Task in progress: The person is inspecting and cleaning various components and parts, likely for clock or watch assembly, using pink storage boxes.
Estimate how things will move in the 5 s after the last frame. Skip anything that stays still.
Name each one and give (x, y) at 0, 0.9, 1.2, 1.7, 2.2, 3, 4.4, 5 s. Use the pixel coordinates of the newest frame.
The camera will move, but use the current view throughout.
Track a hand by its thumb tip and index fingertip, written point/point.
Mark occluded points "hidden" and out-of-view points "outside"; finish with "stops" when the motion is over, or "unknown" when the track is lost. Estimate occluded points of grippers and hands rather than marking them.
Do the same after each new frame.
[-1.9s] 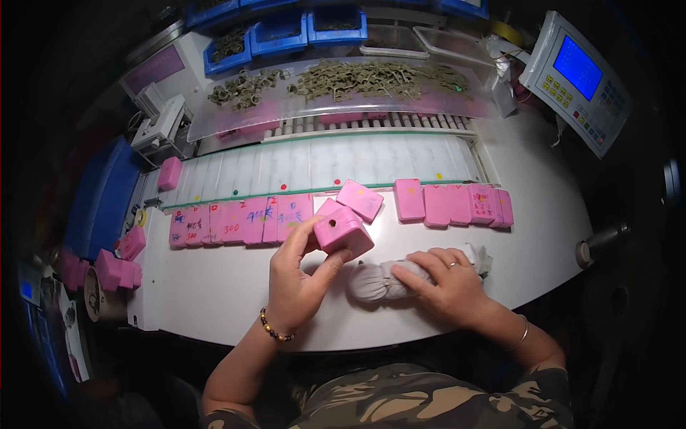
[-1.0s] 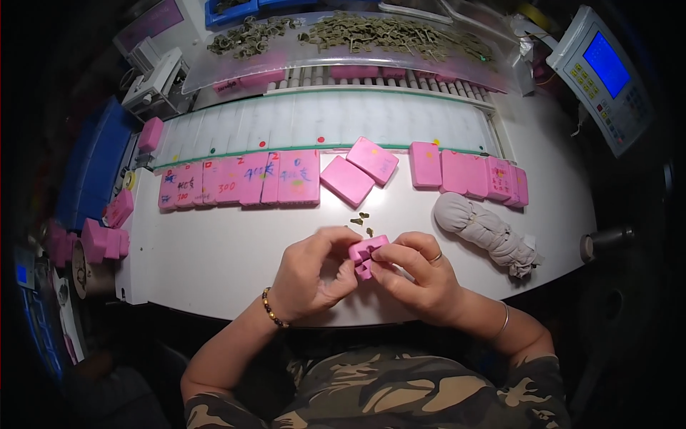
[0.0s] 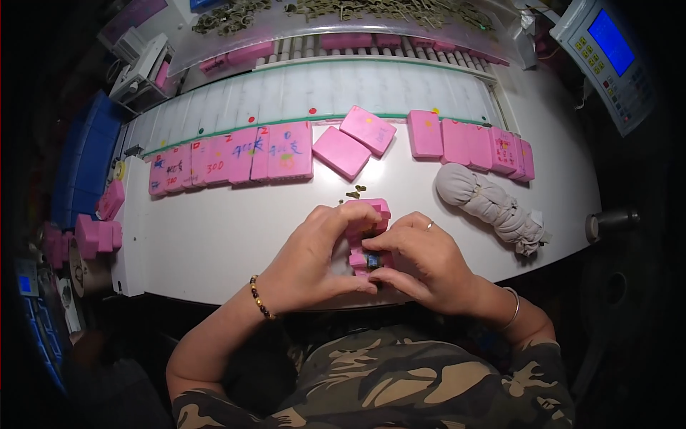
pink rubber mold block: (368, 236) (369, 237) (368, 235) (369, 219) (390, 252) (391, 267) stops
white cloth powder pouch: (489, 206) (473, 195) (494, 180) (438, 257) (511, 215) stops
pink and blue mold core piece: (378, 260) (411, 181) (411, 181) (411, 181) (411, 181) (401, 194) (424, 166) (421, 172)
pink and blue mold core piece: (359, 260) (395, 187) (395, 187) (395, 187) (395, 187) (384, 187) (409, 158) (384, 170)
olive wax ring casting: (371, 261) (413, 192) (413, 192) (413, 192) (413, 192) (394, 202) (417, 177) (411, 178)
left hand: (371, 287)/(370, 217) (376, 283)/(375, 193) (373, 283)/(370, 195) (376, 270)/(377, 203) (392, 295)/(403, 277) (239, 70)/(217, 59) (330, 57)/(317, 45) (366, 170)/(381, 168)
right hand: (379, 274)/(374, 244) (472, 212)/(464, 168) (478, 203)/(472, 172) (409, 277)/(372, 257) (456, 206)/(441, 172) (408, 199)/(412, 191) (415, 181)/(415, 162) (419, 180)/(406, 167)

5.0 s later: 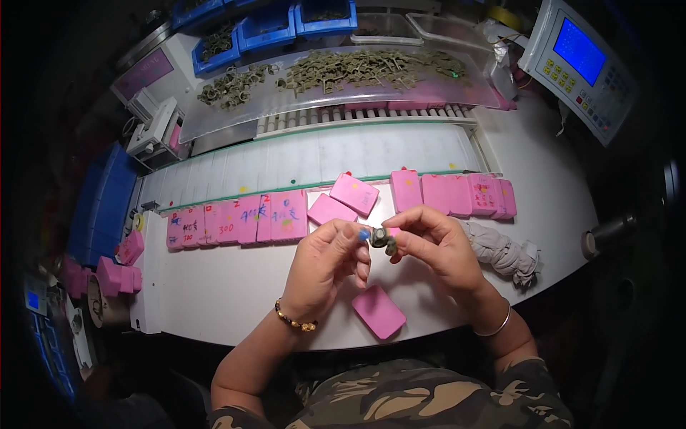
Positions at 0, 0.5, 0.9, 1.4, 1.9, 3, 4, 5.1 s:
pink and blue mold core piece: (392, 233) (384, 244) (408, 233) (390, 254) (405, 255) (402, 220) (388, 258) (385, 281)
pink and blue mold core piece: (360, 235) (342, 251) (328, 264) hidden hidden hidden (361, 262) (367, 282)
olive wax ring casting: (383, 240) (370, 243) (353, 243) (367, 254) (370, 250) hidden hidden hidden
left hand: (351, 233)/(365, 229) (377, 254)/(376, 238) (357, 249)/(357, 241) (361, 257)/(363, 242) (361, 250)/(366, 240) (396, 46)/(390, 50) (356, 264)/(354, 243) (371, 292)/(364, 269)
right hand: (396, 238)/(386, 226) (388, 250)/(386, 244) (430, 229)/(418, 226) (382, 245)/(378, 250) (378, 248)/(383, 243) (395, 224)/(378, 205) (394, 264)/(393, 243) (394, 288)/(395, 274)

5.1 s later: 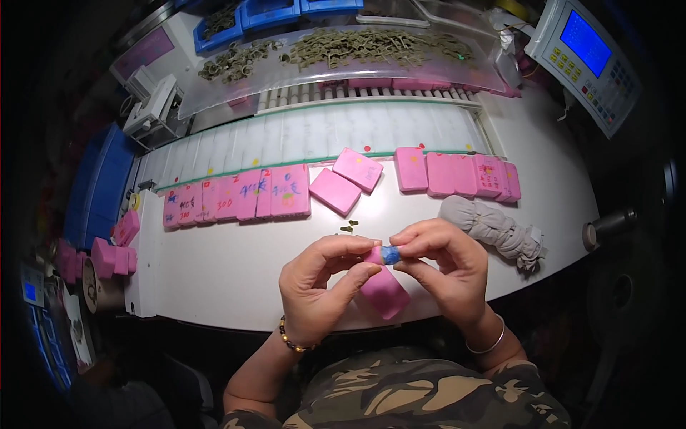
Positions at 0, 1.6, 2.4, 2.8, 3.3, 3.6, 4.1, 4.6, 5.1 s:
pink rubber mold block: (385, 294) (385, 294) (378, 277) (355, 262) (366, 266) (371, 267) (377, 270) (367, 256) (364, 224)
pink and blue mold core piece: (393, 255) (468, 216) (429, 265) (379, 280) (403, 264) (371, 266) hidden hidden hidden
pink and blue mold core piece: (375, 255) (466, 226) (428, 282) (376, 296) (397, 279) hidden hidden hidden hidden
left hand: (376, 270)/(369, 244) (343, 272)/(335, 245) (377, 304)/(365, 271) (344, 273)/(352, 263) (383, 292)/(359, 265) (391, 289)/(364, 270) (390, 299)/(398, 281) (362, 278)/(347, 251) (374, 246)/(354, 215)
right hand: (400, 266)/(403, 251) (465, 230)/(476, 207) (424, 295)/(428, 238) (378, 307)/(380, 257) (395, 288)/(403, 243) (368, 287)/(378, 248) (375, 290)/(392, 255) (378, 276)/(377, 238) (382, 234)/(392, 202)

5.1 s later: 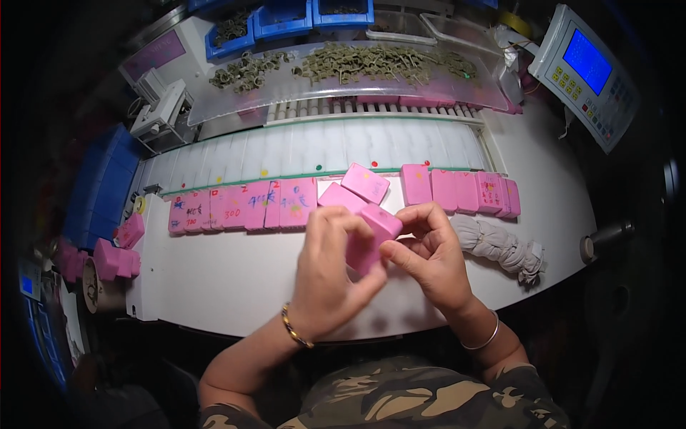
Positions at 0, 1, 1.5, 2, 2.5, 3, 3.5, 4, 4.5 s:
pink rubber mold block: (371, 237) (218, 144) stops
pink rubber mold block: (512, 198) (516, 188) (396, 271) (402, 248) (399, 268) (374, 278) stops
thin dark rubber band: hidden hidden (390, 270) (397, 243) (383, 268) (336, 263) (340, 261) (345, 254) (308, 240)
left hand: (378, 259)/(360, 228) (360, 203)/(357, 158) (387, 299)/(396, 251) (388, 273)/(378, 264) (385, 290)/(390, 274) (348, 296)/(354, 261) (351, 284)/(361, 268) (367, 274)/(370, 269) (329, 253)/(331, 242)
right hand: (386, 246)/(396, 216) (517, 208)/(523, 158) (386, 303)/(379, 230) (388, 269)/(396, 220) (399, 291)/(390, 253) (386, 287)/(384, 257) (390, 294)/(380, 278) stops

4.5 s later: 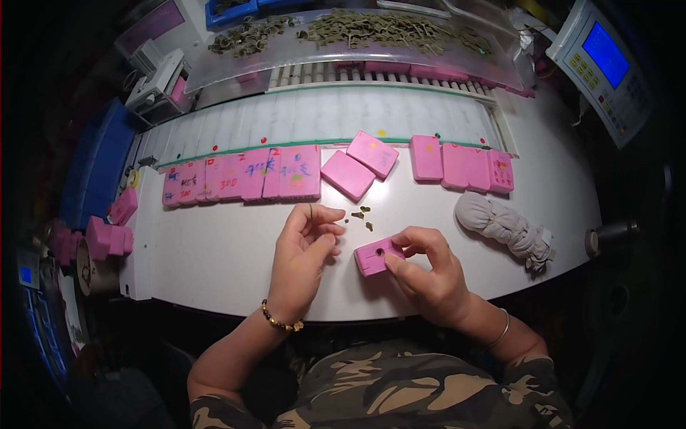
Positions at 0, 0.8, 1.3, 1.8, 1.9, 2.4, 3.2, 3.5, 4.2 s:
pink rubber mold block: (378, 257) (369, 242) (375, 257) (373, 254) (372, 258) (377, 255) (375, 235) (382, 268) (406, 287)
white cloth powder pouch: (504, 228) (504, 228) (504, 228) (504, 228) (504, 228) (490, 223) (445, 265) (483, 234) (505, 224)
pink and blue mold core piece: hidden hidden (386, 269) (388, 282) (417, 238) (421, 199) (421, 199) (421, 199) (410, 223)
pink and blue mold core piece: hidden hidden (365, 275) (369, 284) (399, 236) (404, 202) (404, 202) (404, 202) (379, 228)
olive wax ring casting: hidden (371, 252) (377, 286) (383, 289) (402, 252) (413, 211) (413, 211) (413, 211) (395, 225)
thin dark rubber band: (311, 212) (343, 221) (364, 227) (364, 221) (362, 219) (363, 211) (357, 219) (360, 240) (362, 213)
left hand: (333, 227)/(335, 215) (347, 226)/(358, 230) (376, 303)/(377, 233) (374, 301)/(381, 224) (373, 302)/(381, 223) (373, 301)/(376, 215) (379, 292)/(378, 219) (376, 302)/(382, 241) (382, 244)/(386, 213)
right hand: (398, 274)/(387, 258) (392, 276)/(387, 272) (401, 312)/(398, 298) (393, 292)/(391, 276) (417, 251)/(423, 229) (485, 228)/(481, 189) (413, 300)/(377, 285) (467, 250)/(444, 229) (415, 232)/(405, 217)

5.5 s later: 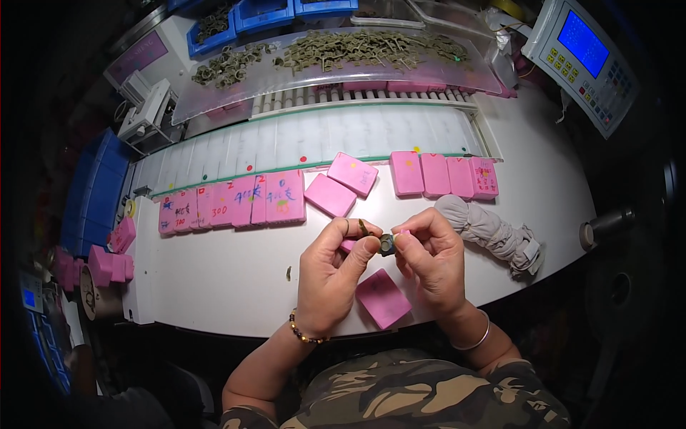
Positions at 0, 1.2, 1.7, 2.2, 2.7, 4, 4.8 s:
pink and blue mold core piece: (401, 238) (397, 245) (393, 255) (391, 254) (393, 248) (377, 269) (390, 255)
pink and blue mold core piece: (348, 247) (367, 284) (362, 286) (347, 281) (333, 275) hidden (340, 272)
olive wax ring casting: (386, 243) (382, 233) (383, 239) (376, 246) (378, 247) (373, 279) (372, 253)
left hand: (373, 243)/(375, 234) (383, 261)/(374, 251) (377, 261)/(368, 257) (375, 265)/(361, 255) (375, 273)/(366, 237) (369, 272)/(375, 276) (380, 272)/(372, 227)
right hand: (393, 243)/(398, 234) (387, 248)/(402, 248) (381, 261)/(401, 262) (386, 265)/(392, 243) (395, 261)/(395, 237) (385, 278)/(384, 266) (390, 259)/(396, 248)

